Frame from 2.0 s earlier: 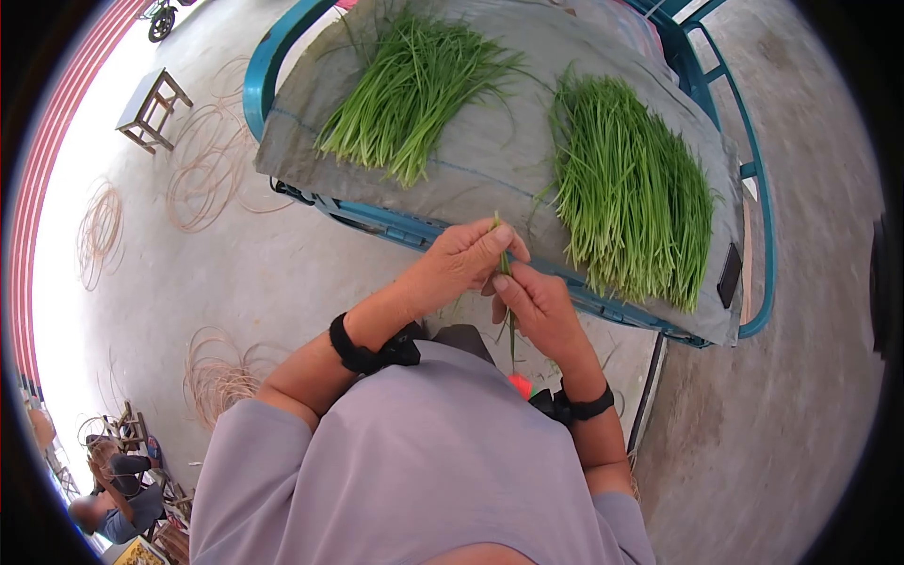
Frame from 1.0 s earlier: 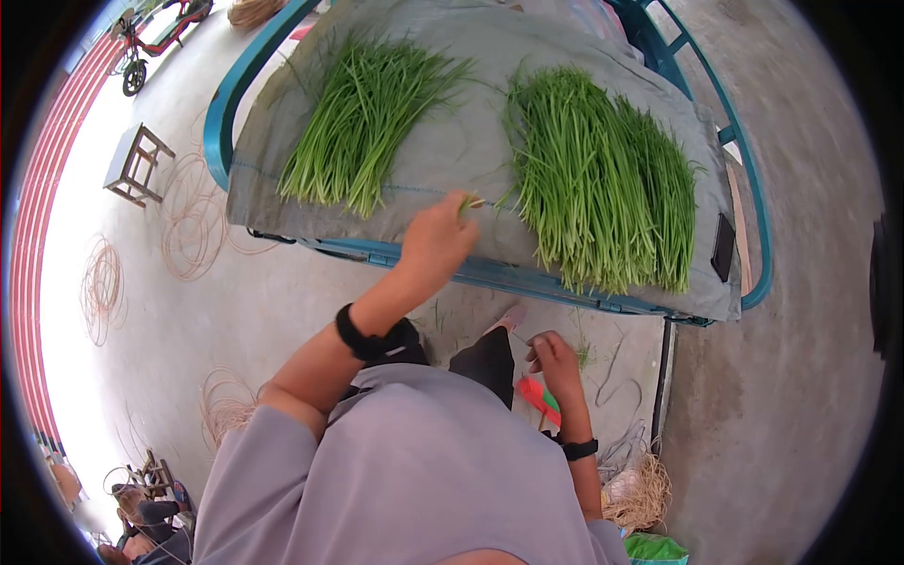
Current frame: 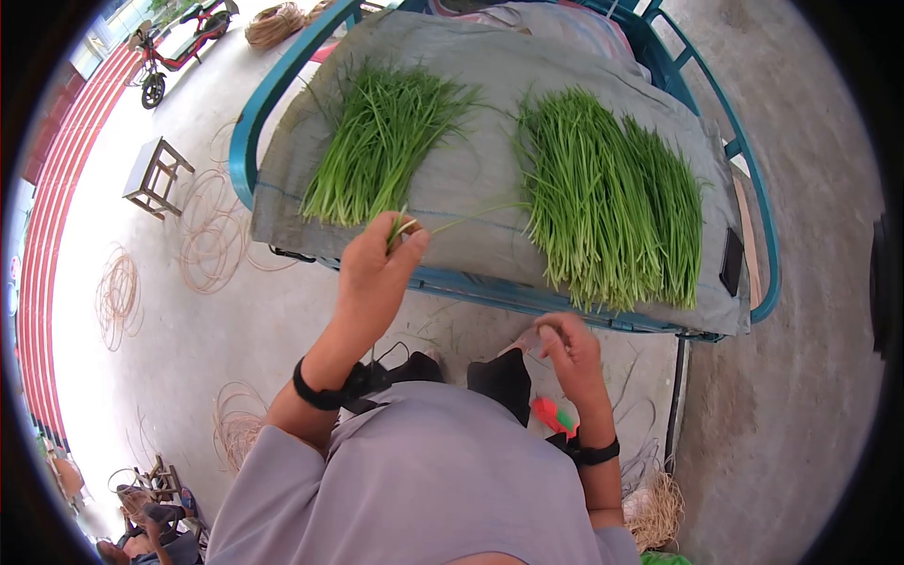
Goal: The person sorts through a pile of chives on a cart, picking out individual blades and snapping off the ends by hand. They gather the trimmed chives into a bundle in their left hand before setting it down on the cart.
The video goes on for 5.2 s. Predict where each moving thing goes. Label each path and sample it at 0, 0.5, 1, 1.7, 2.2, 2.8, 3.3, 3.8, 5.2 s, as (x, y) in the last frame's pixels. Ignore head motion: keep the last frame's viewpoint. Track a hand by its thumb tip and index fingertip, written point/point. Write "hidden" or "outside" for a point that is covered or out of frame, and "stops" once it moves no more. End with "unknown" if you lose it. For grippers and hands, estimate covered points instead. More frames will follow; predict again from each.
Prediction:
bundle of trimmed chives: (391, 243) (356, 289) (454, 269) (493, 244) (511, 238) (495, 245) (489, 316) (447, 337) (440, 299)
single chive stalk: (466, 218) (430, 283) (496, 287) hidden hidden hidden hidden hidden hidden
single chive stalk: hidden hidden hidden hidden hidden (536, 203) (558, 266) (525, 310) hidden
left hand: (425, 236)/(414, 236) (394, 286)/(386, 288) (479, 250)/(491, 252) (518, 243)/(504, 228) (530, 232)/(514, 225) (520, 237)/(503, 240) (534, 310)/(523, 320) (485, 312)/(491, 319) (359, 232)/(393, 233)
right hand: (546, 333)/(542, 323) (465, 287)/(464, 265) (502, 305)/(499, 313) (567, 365)/(561, 369) (588, 373)/(582, 374) (590, 371)/(586, 373) (602, 316)/(602, 299) (544, 329)/(538, 324) (577, 349)/(571, 368)

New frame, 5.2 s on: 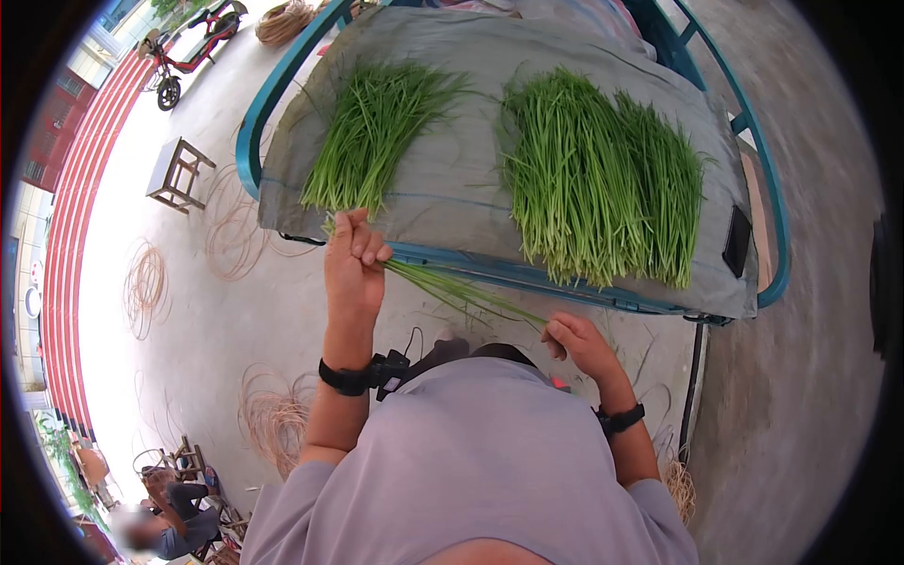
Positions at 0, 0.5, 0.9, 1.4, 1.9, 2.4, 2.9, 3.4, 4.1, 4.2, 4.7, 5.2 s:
bundle of trimmed chives: (410, 271) (458, 247) (487, 229) (466, 239) (423, 246) (391, 260) (390, 246) (431, 253) (421, 241) (423, 242) (435, 232) (466, 233)
single chive stalk: hidden hidden hidden (506, 186) (480, 185) (439, 229) (453, 213) (460, 266) hidden hidden hidden hidden
left hand: (335, 215)/(364, 214) (489, 225)/(480, 216) (513, 217)/(501, 215) (493, 224)/(482, 223) (450, 228)/(440, 233) (416, 237)/(413, 240) (401, 204)/(413, 207) (446, 218)/(469, 229) (369, 177)/(391, 174) (374, 174)/(396, 173) (456, 198)/(455, 207) (488, 224)/(477, 222)
right hand: (551, 322)/(547, 341) (562, 338)/(558, 328) (578, 344)/(570, 339) (583, 339)/(574, 336) (551, 308)/(544, 288) (454, 238)/(450, 223) (453, 224)/(455, 243) (453, 242)/(451, 270) (536, 307)/(529, 327) (541, 313)/(533, 332) (565, 329)/(555, 340) (545, 326)/(536, 334)

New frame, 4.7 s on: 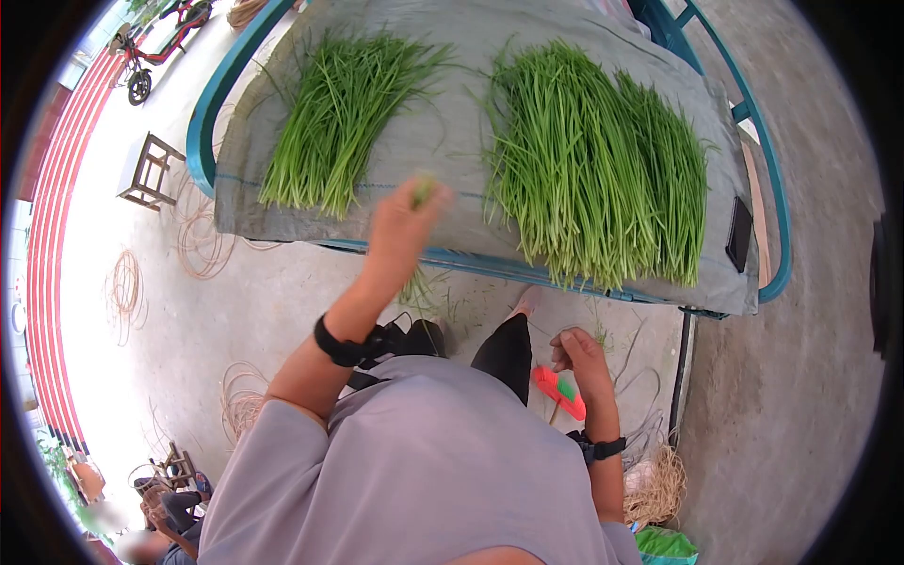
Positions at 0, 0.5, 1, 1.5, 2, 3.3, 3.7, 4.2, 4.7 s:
bundle of trimmed chives: (418, 233) (454, 230) (397, 280) (381, 298) (437, 281) (438, 263) (451, 242) (415, 259) (377, 309)
single chive stalk: hidden hidden (471, 198) (457, 282) (489, 330) hidden hidden hidden hidden
single chive stalk: hidden hidden hidden hidden hidden hidden hidden (482, 186) (448, 271)
left hand: (444, 192)/(442, 201) (480, 219)/(466, 217) (437, 246)/(434, 253) (433, 286)/(428, 295) (481, 253)/(504, 257) (482, 242)/(470, 230) (497, 223)/(479, 217) (447, 241)/(437, 242) (429, 288)/(429, 302)
right hand: (565, 334)/(554, 346) (544, 332)/(533, 340) (534, 320)/(524, 318) (469, 288)/(466, 269) (479, 268)/(467, 296) (539, 335)/(537, 320) (541, 342)/(531, 334) (527, 332)/(518, 325) (465, 276)/(453, 252)

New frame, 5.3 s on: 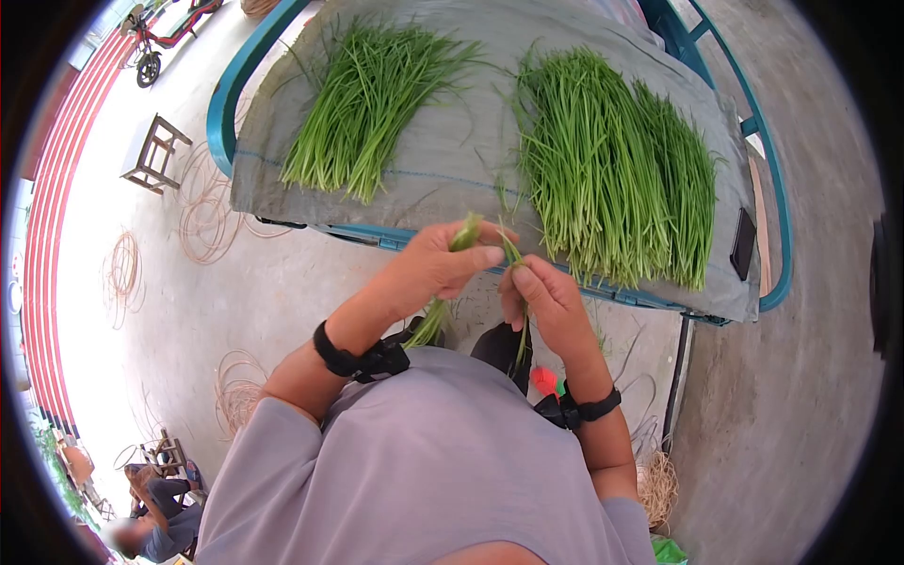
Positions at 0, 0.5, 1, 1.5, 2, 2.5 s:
bundle of trimmed chives: (445, 282) (424, 226) (405, 230) (452, 231) (462, 241) (460, 228)
single chive stalk: (520, 282) (482, 242) hidden hidden hidden hidden
left hand: (495, 245)/(507, 253) (406, 162)/(438, 172) (351, 148)/(373, 150) (491, 218)/(478, 220) (517, 226)/(493, 213) (504, 208)/(490, 204)
right hand: (519, 271)/(502, 292) (529, 286)/(518, 308) (561, 307)/(547, 328) (554, 314)/(541, 328) (568, 322)/(554, 334) (567, 318)/(553, 330)

